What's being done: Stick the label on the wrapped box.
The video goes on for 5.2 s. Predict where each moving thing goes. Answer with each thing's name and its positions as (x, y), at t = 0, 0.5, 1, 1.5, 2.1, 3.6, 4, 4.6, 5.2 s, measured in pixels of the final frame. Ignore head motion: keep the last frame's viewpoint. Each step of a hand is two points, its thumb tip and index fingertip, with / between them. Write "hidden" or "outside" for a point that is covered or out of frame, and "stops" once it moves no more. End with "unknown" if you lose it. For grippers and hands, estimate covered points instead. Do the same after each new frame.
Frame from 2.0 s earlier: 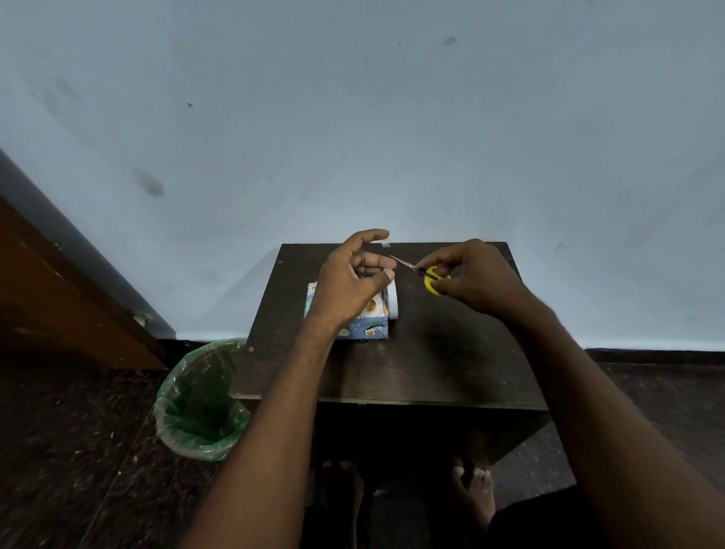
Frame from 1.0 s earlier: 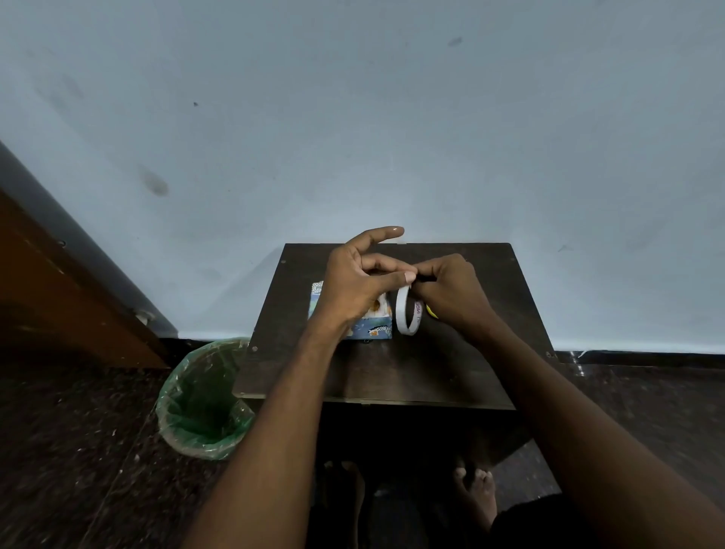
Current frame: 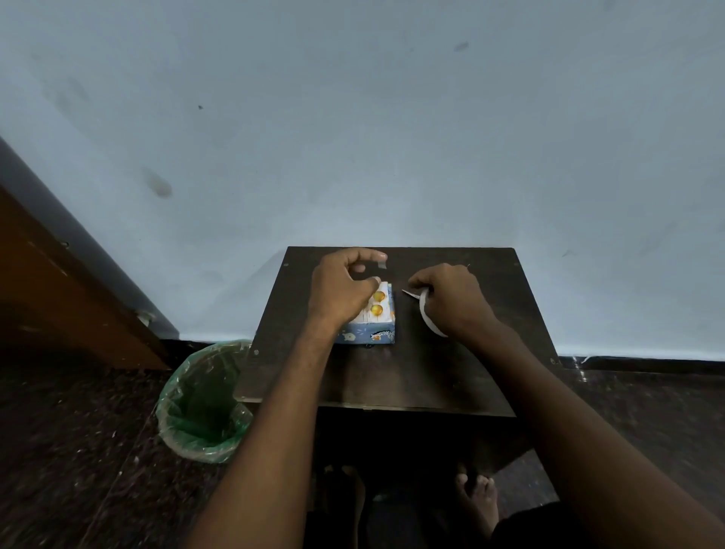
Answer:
roll of clear tape: (434, 311) (431, 323) (431, 323) (431, 323) (431, 323) (441, 294) (427, 291) (414, 296) (416, 302)
small piece of clear tape: (382, 265) (384, 271) (387, 277) (389, 281) (382, 281) hidden hidden hidden hidden
left hand: (376, 281)/(384, 258) (377, 292)/(388, 265) (380, 295)/(387, 271) (387, 291)/(397, 275) (381, 284)/(375, 266) (383, 266)/(400, 256) (409, 270)/(411, 273) (394, 257)/(398, 258) (406, 270)/(400, 257)
right hand: (434, 290)/(410, 285) (398, 288)/(395, 282) (393, 297)/(400, 279) (395, 297)/(395, 283) (396, 293)/(386, 286) (440, 275)/(428, 272) (429, 267)/(420, 259) (421, 274)/(411, 269) (419, 282)/(413, 278)

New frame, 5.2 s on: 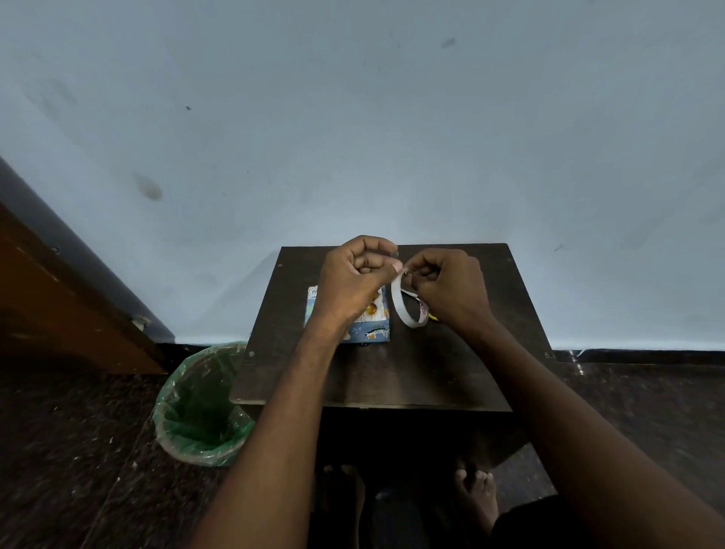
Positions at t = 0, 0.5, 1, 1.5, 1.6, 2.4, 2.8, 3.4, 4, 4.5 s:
yellow-handled scissors: (426, 304) (426, 304) (426, 304) (426, 304) (426, 304) (426, 304) (426, 304) (426, 301) (436, 278) (429, 284)
roll of clear tape: (409, 299) (398, 309) (400, 310) (397, 312) (395, 308) (399, 310) (396, 307) stops
left hand: (399, 268)/(392, 255) (401, 272)/(400, 262) (395, 276)/(397, 264) (389, 282)/(396, 272) (392, 281)/(396, 270) (390, 268)/(391, 258) (395, 279)/(395, 257) stops
right hand: (411, 279)/(405, 275) (403, 268)/(403, 272) (397, 267)/(398, 266) (394, 267)/(399, 258) (397, 263)/(401, 255) (403, 290)/(394, 288) (419, 296)/(402, 284) (440, 309)/(435, 298) (455, 287)/(433, 279) (438, 302)/(428, 283)

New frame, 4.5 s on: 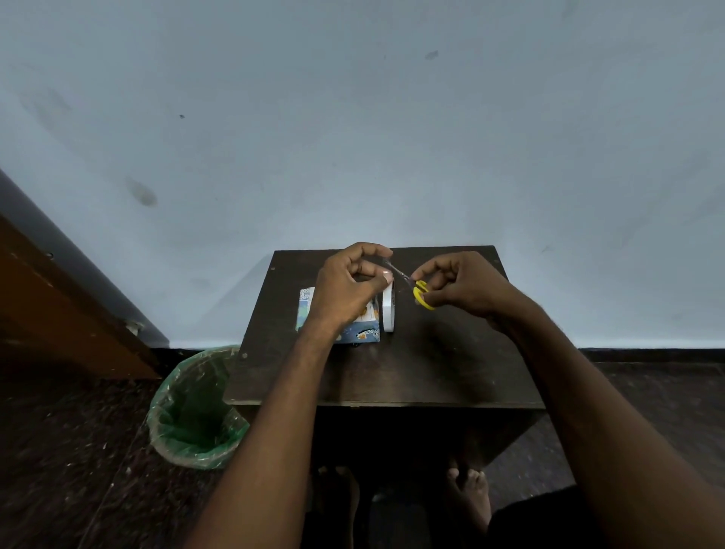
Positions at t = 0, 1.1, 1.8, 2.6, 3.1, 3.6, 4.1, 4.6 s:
yellow-handled scissors: (415, 285) (417, 282) (415, 303) (398, 319) stops
roll of clear tape: (389, 304) (388, 304) (385, 302) (402, 289) (413, 314) hidden hidden hidden
small piece of clear tape: hidden hidden (379, 249) (362, 253) (364, 276) hidden hidden hidden
left hand: (387, 276)/(387, 255) (386, 279)/(390, 255) (382, 278)/(377, 241) (389, 273)/(366, 249) (368, 329)/(366, 271) (359, 347)/(367, 315) stops
right hand: (426, 303)/(416, 284) (427, 294)/(417, 279) (427, 304)/(423, 299) (399, 277)/(407, 249) (414, 297)/(389, 290) (394, 318)/(379, 308) (384, 324)/(374, 316) (370, 331)/(373, 317)

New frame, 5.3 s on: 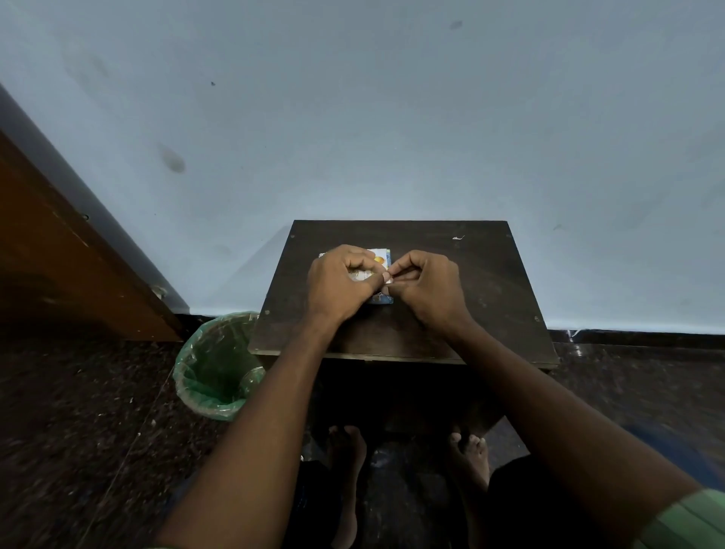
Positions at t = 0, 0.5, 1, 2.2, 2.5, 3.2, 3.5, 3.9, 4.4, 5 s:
roll of clear tape: hidden hidden (425, 282) (417, 232) (412, 242) (424, 269) (422, 267) (417, 267) (418, 270) (411, 265)
left hand: (388, 275)/(384, 269) (380, 263)/(375, 255) (369, 260)/(380, 248) (396, 231)/(394, 229) (390, 234)/(393, 233) (406, 233)/(404, 219) (406, 233)/(408, 229) (399, 226)/(400, 227) (408, 243)/(405, 227) (407, 239)/(404, 225)
right hand: (389, 292)/(393, 279) (415, 284)/(401, 276) (425, 287)/(425, 289) (402, 249)/(409, 251) (400, 252)/(408, 254) (413, 235)/(414, 241) (412, 233)/(412, 239) (403, 244)/(406, 241) (403, 254)/(410, 238) (430, 284)/(429, 279)

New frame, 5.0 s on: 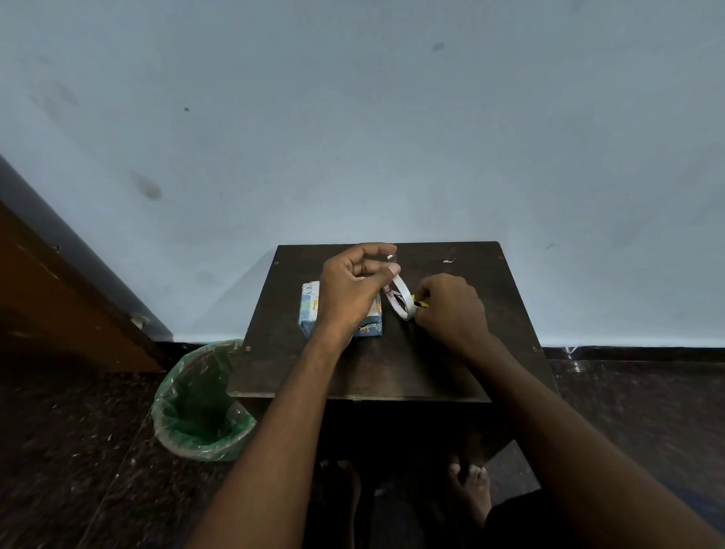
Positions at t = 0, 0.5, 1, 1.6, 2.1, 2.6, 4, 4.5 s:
yellow-handled scissors: (417, 302) (423, 287) (422, 272) (426, 279) (427, 277) (422, 315) hidden (416, 330)
roll of clear tape: (400, 295) (398, 300) (392, 299) (399, 300) (397, 299) (391, 301) (401, 325) (388, 329)
left hand: (395, 269)/(391, 253) (394, 271)/(394, 254) (386, 269)/(386, 252) (393, 277)/(398, 253) (391, 277)/(388, 241) (391, 274)/(379, 232) (310, 296)/(340, 286) (293, 318)/(311, 307)
right hand: (421, 313)/(420, 307) (436, 299)/(441, 294) (428, 284)/(427, 269) (427, 296)/(425, 275) (434, 288)/(429, 274) (439, 309)/(431, 306) (406, 290)/(383, 281) (333, 320)/(320, 311)

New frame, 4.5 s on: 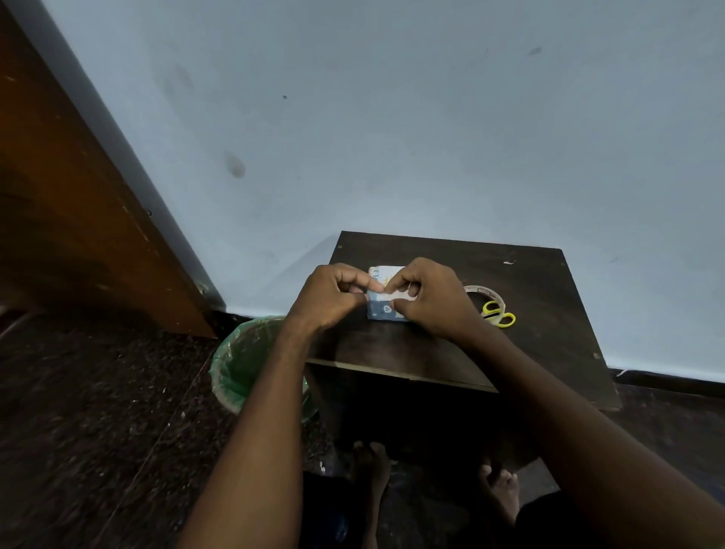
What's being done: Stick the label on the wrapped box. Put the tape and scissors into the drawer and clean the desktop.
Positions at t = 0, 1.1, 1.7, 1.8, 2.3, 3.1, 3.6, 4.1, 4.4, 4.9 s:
yellow-handled scissors: (491, 315) (491, 315) (491, 315) (491, 315) (491, 315) (491, 315) (491, 315) (517, 335) (532, 351) (560, 394)
roll of clear tape: (481, 306) (481, 306) (481, 306) (481, 306) (481, 306) (481, 306) (481, 306) (501, 315) (516, 330) (516, 330)
left hand: (360, 297)/(378, 288) (359, 295)/(382, 292) (385, 292)/(368, 278) (382, 290)/(364, 276) (357, 265)/(363, 292) (379, 266)/(371, 269) (446, 280)/(451, 270) (494, 342)/(491, 308) (493, 340)/(490, 318) (507, 375)/(513, 349)
right hand: (397, 304)/(387, 293) (377, 302)/(385, 293) (383, 305)/(385, 294) (386, 309)/(385, 292) (423, 278)/(422, 271) (446, 278)/(433, 268) (487, 310)/(468, 288) (505, 315)/(503, 320) (508, 325)/(512, 332) (524, 352)/(524, 353)

